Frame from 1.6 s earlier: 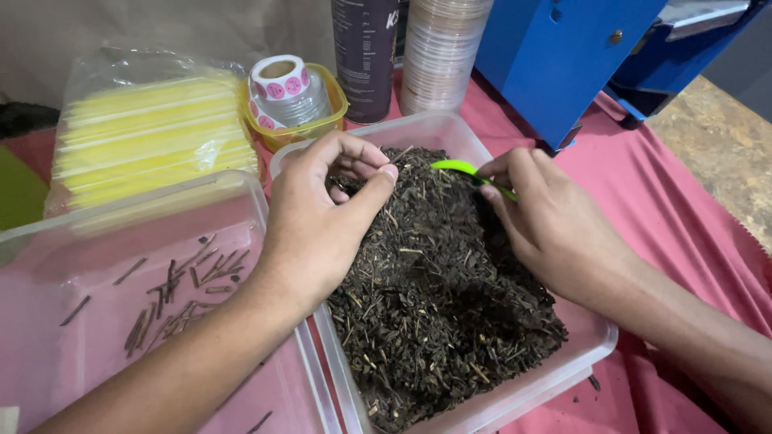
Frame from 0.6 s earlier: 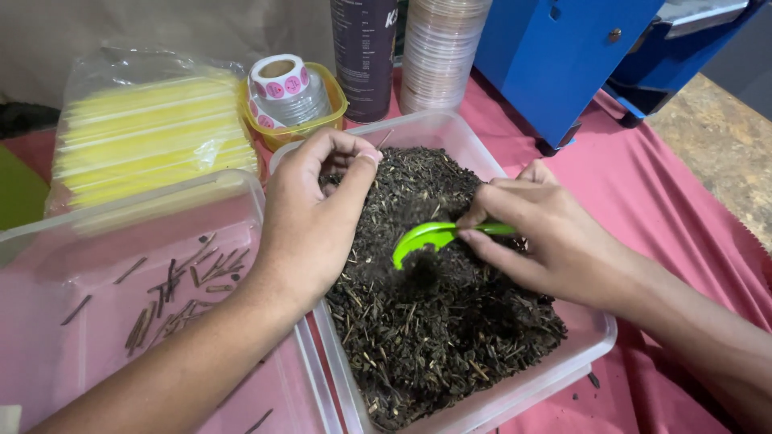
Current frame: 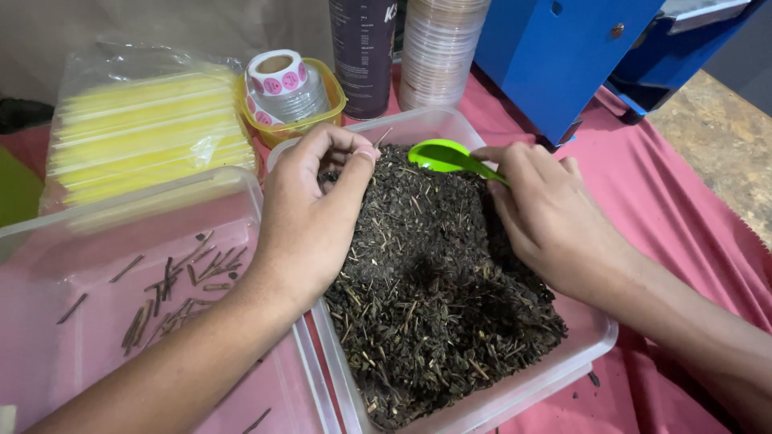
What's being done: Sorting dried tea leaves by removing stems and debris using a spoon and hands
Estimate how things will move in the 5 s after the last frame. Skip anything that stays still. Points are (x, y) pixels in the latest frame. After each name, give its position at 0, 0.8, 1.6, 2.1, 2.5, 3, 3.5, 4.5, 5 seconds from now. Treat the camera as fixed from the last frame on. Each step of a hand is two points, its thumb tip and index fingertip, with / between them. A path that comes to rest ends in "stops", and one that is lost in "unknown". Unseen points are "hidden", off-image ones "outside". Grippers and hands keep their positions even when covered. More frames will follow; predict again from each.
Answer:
green plastic spoon: (458, 159) (442, 215) (427, 251) (426, 248) (465, 176) (449, 208) (446, 260) (445, 163) (451, 160)
right hand: (497, 187)/(479, 165) (487, 220)/(448, 200) (482, 246)/(466, 245) (457, 246)/(456, 232) (491, 191)/(490, 165) (473, 217)/(462, 209) (468, 260)/(456, 238) (483, 199)/(460, 163) (485, 188)/(476, 161)

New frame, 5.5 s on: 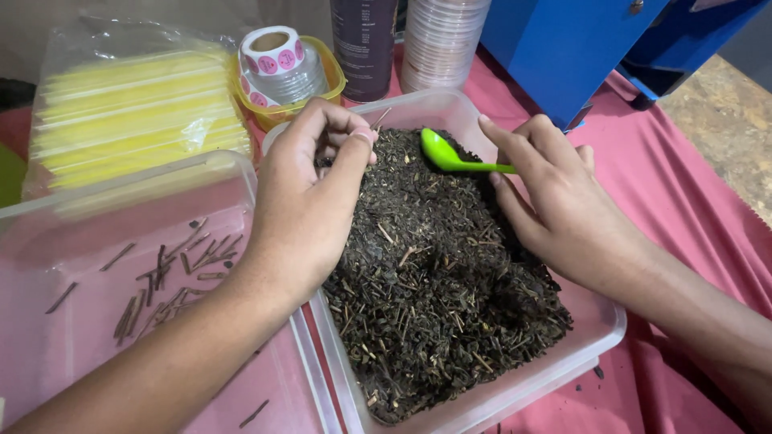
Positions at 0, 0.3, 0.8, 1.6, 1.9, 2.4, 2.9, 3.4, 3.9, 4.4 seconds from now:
green plastic spoon: (458, 160) (460, 156) (475, 143) (454, 139) (453, 135) (449, 143) (465, 139) (427, 175) (453, 157) (440, 174)
right hand: (498, 178)/(480, 127) (497, 169)/(481, 152) (509, 155)/(504, 150) (487, 177)/(476, 150) (488, 181)/(474, 156) (506, 161)/(487, 132) (510, 161)/(513, 160) (475, 196)/(478, 175) (482, 191)/(489, 184) (489, 186)/(479, 172)

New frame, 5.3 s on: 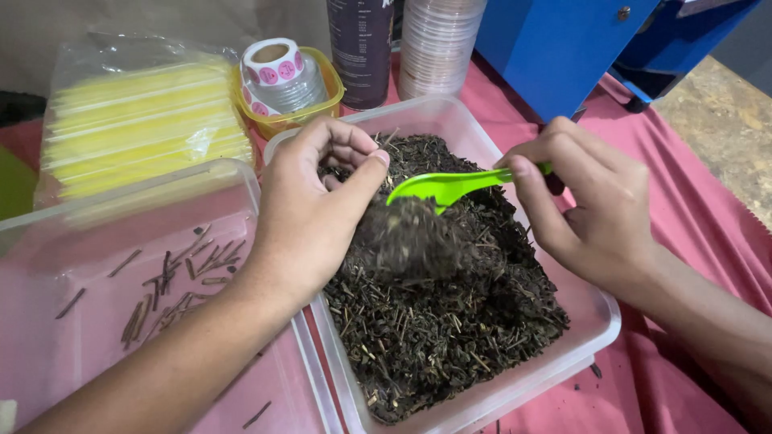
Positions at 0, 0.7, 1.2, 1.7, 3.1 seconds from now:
left hand: (381, 157)/(377, 156) (440, 215)/(427, 219) (449, 233)/(441, 229) (455, 232)/(442, 229) (170, 346)/(162, 335)
right hand: (518, 158)/(507, 167) (475, 214)/(475, 170) (474, 227)/(480, 218) (470, 232)/(477, 217) (223, 306)/(218, 296)

